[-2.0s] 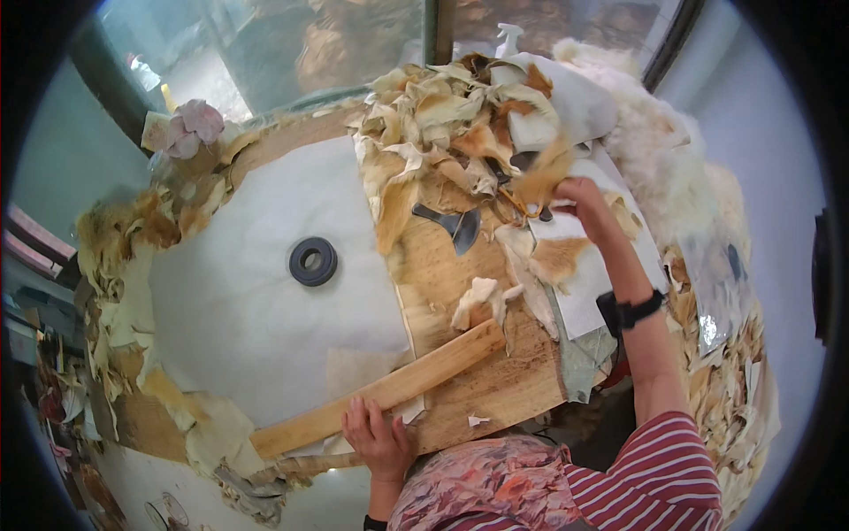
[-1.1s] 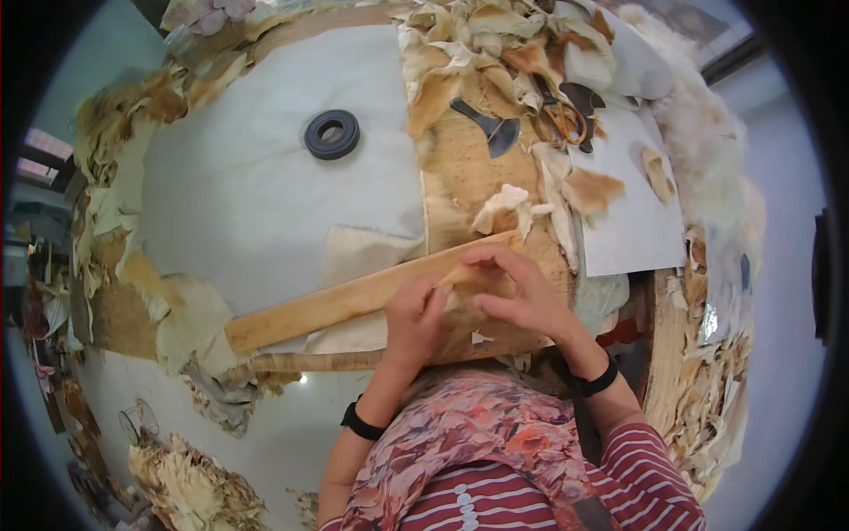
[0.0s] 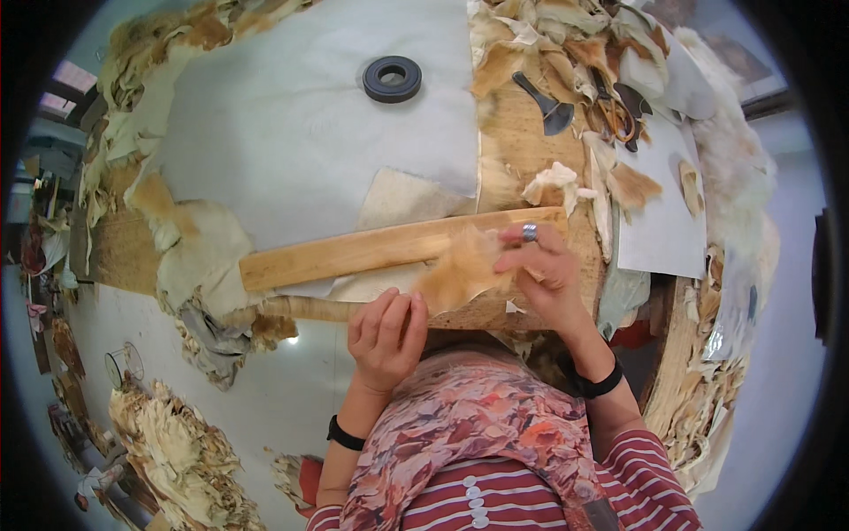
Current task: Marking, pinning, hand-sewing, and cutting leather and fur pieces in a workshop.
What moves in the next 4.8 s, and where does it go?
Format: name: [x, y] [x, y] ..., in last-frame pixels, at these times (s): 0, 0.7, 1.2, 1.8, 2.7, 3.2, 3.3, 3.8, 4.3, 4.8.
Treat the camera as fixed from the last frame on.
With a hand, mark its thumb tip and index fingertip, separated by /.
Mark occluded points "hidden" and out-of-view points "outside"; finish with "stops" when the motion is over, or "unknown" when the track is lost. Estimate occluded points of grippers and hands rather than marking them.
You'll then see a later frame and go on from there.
long wooden strip: [398, 244] [398, 244] [398, 244] [398, 244] [380, 179] [429, 160] stops
tan fur piece with pale backing: [459, 272] [446, 297] [458, 305] [472, 292] [476, 292] [477, 305] [474, 297] [462, 300] [472, 298] [458, 305]
left hand: [413, 311]/[420, 296] [426, 332]/[425, 320] [412, 323]/[402, 315] [453, 337]/[458, 301] [449, 332]/[459, 299] [450, 332]/[463, 300] [446, 331]/[456, 301] [443, 327]/[448, 305] [459, 332]/[463, 300] [428, 331]/[419, 308]
right hand: [514, 270]/[500, 264] [459, 321]/[459, 299] [486, 280]/[489, 275] [511, 261]/[513, 253] [486, 210]/[484, 171] [474, 277]/[476, 267] [477, 268]/[481, 262] [646, 95]/[641, 92] [645, 78]/[645, 79] [595, 121]/[590, 112]

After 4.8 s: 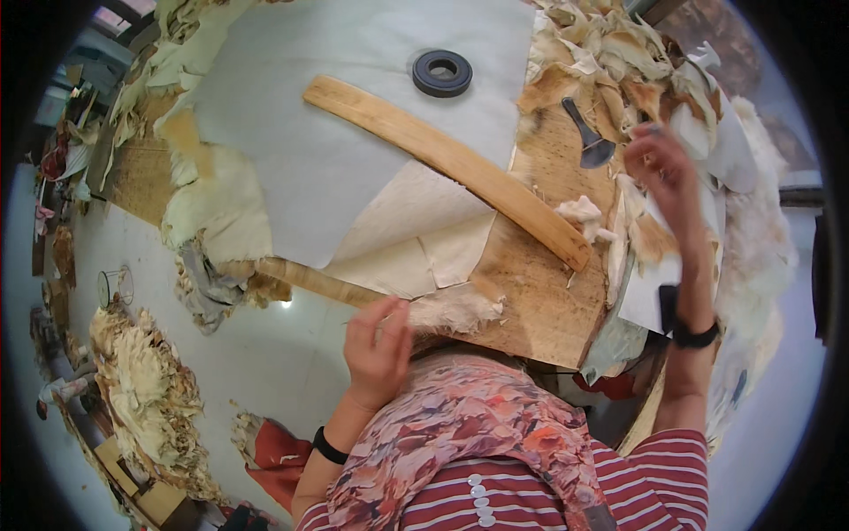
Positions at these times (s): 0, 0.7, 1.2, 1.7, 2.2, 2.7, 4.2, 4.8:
tan fur piece with pale backing: [451, 311] [453, 307] [457, 308] [463, 301] [462, 303] [463, 303] [458, 309] [467, 299]
left hand: [415, 329]/[412, 304] [425, 305]/[419, 284] [444, 295]/[444, 278] [445, 286]/[445, 279] stops
right hand: [633, 165]/[630, 155] [469, 290]/[467, 266] [467, 291]/[467, 265] [573, 198]/[565, 191] [467, 267]/[465, 260] [467, 266]/[467, 263] [453, 291]/[451, 280] [537, 188]/[528, 187]

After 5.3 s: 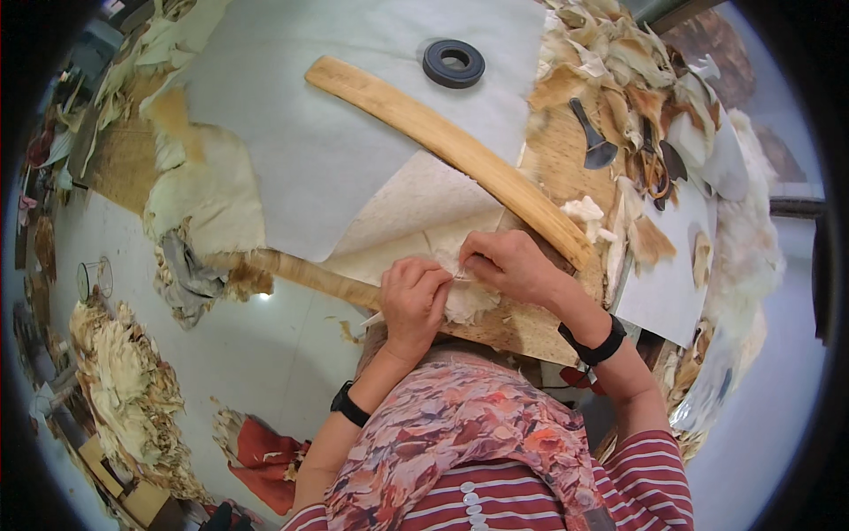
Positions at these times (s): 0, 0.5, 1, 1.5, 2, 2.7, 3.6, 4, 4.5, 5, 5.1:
sewing needle with thread: [459, 276] hidden hidden hidden [519, 230] [459, 275] [458, 273] hidden hidden hidden hidden
right hand: [471, 263]/[467, 257] [464, 275]/[470, 261] [462, 286]/[445, 255] [460, 286]/[451, 274] [527, 186]/[522, 199] [471, 262]/[469, 258] [470, 262]/[467, 256] [469, 264]/[466, 260] [462, 286]/[470, 263] [464, 285]/[458, 259] [466, 282]/[449, 244]

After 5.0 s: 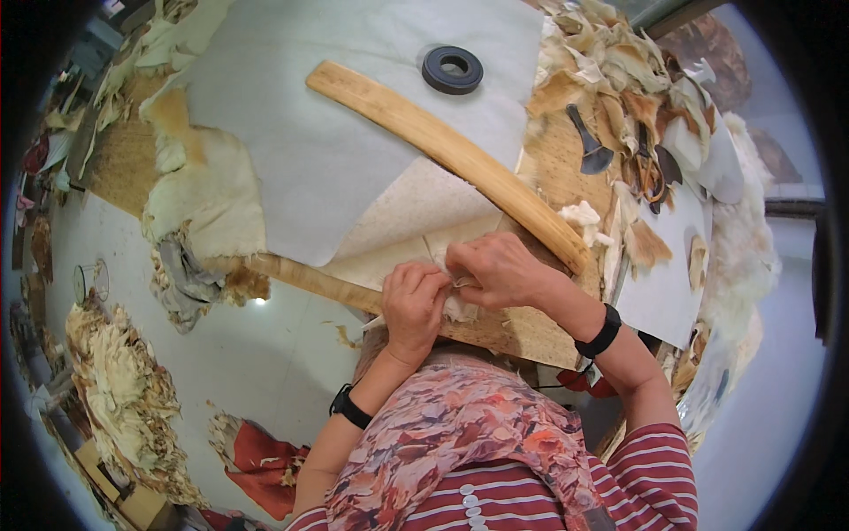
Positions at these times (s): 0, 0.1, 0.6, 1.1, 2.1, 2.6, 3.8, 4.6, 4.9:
tan fur piece with pale backing: [458, 307] [458, 307] [458, 308] [457, 311] [460, 303] [452, 311] [438, 305] stops
sewing needle with thread: hidden hidden hidden hidden [439, 269] [459, 269] [435, 290] stops
left hand: [445, 287]/[444, 281] [445, 287]/[444, 281] [447, 287]/[444, 281] [442, 285]/[443, 278] [446, 285]/[447, 275] [447, 286]/[449, 278] [422, 299]/[418, 288] stops
right hand: [463, 289]/[458, 264] [465, 286]/[448, 249] [466, 289]/[450, 271] [461, 292]/[458, 281] [447, 262]/[444, 258] [467, 280]/[463, 281] [442, 293]/[440, 273] [443, 275]/[438, 269] [440, 274]/[440, 271]

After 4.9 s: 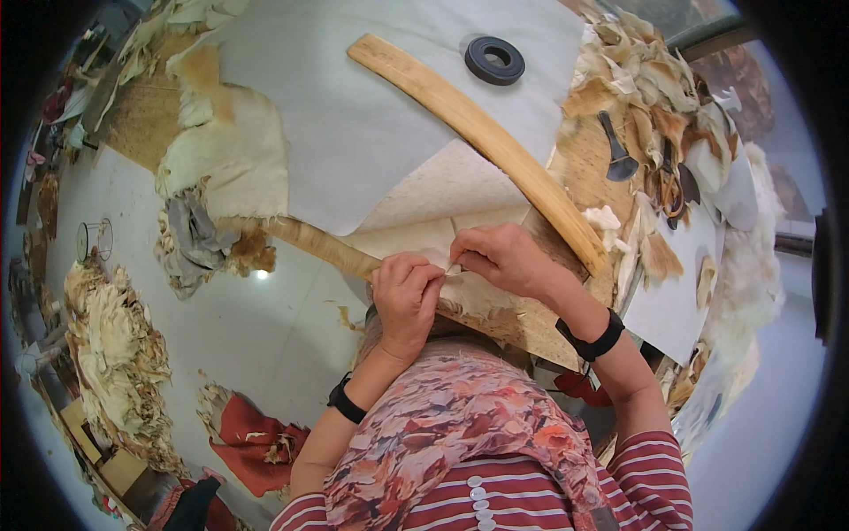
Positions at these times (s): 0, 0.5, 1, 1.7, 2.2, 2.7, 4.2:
sewing needle with thread: [451, 269] hidden hidden hidden [462, 250] [451, 270] hidden
right hand: [461, 260]/[461, 256] [458, 269]/[457, 264] [451, 282]/[429, 251] [465, 243]/[465, 239] [474, 242]/[468, 235] [466, 259]/[464, 256] [458, 284]/[442, 271]

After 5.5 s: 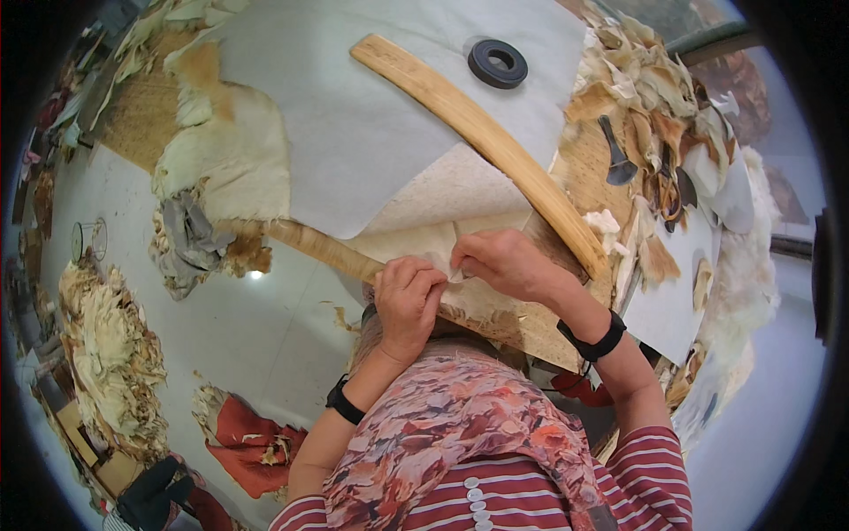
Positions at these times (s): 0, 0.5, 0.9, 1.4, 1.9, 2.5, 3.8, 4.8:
long wooden strip: [495, 142] [495, 142] [495, 142] [495, 142] [495, 142] [495, 142] [495, 142] [449, 181]
tan fur piece with pale backing: hidden [456, 299] [452, 303] [462, 292] [471, 292] [473, 294] [488, 297] [474, 305]
right hand: [463, 265]/[463, 262] [456, 286]/[449, 263] [453, 285]/[425, 254] [459, 251]/[459, 246] [529, 239]/[525, 237] [698, 187]/[696, 182] [507, 274]/[516, 281] [518, 272]/[533, 232]

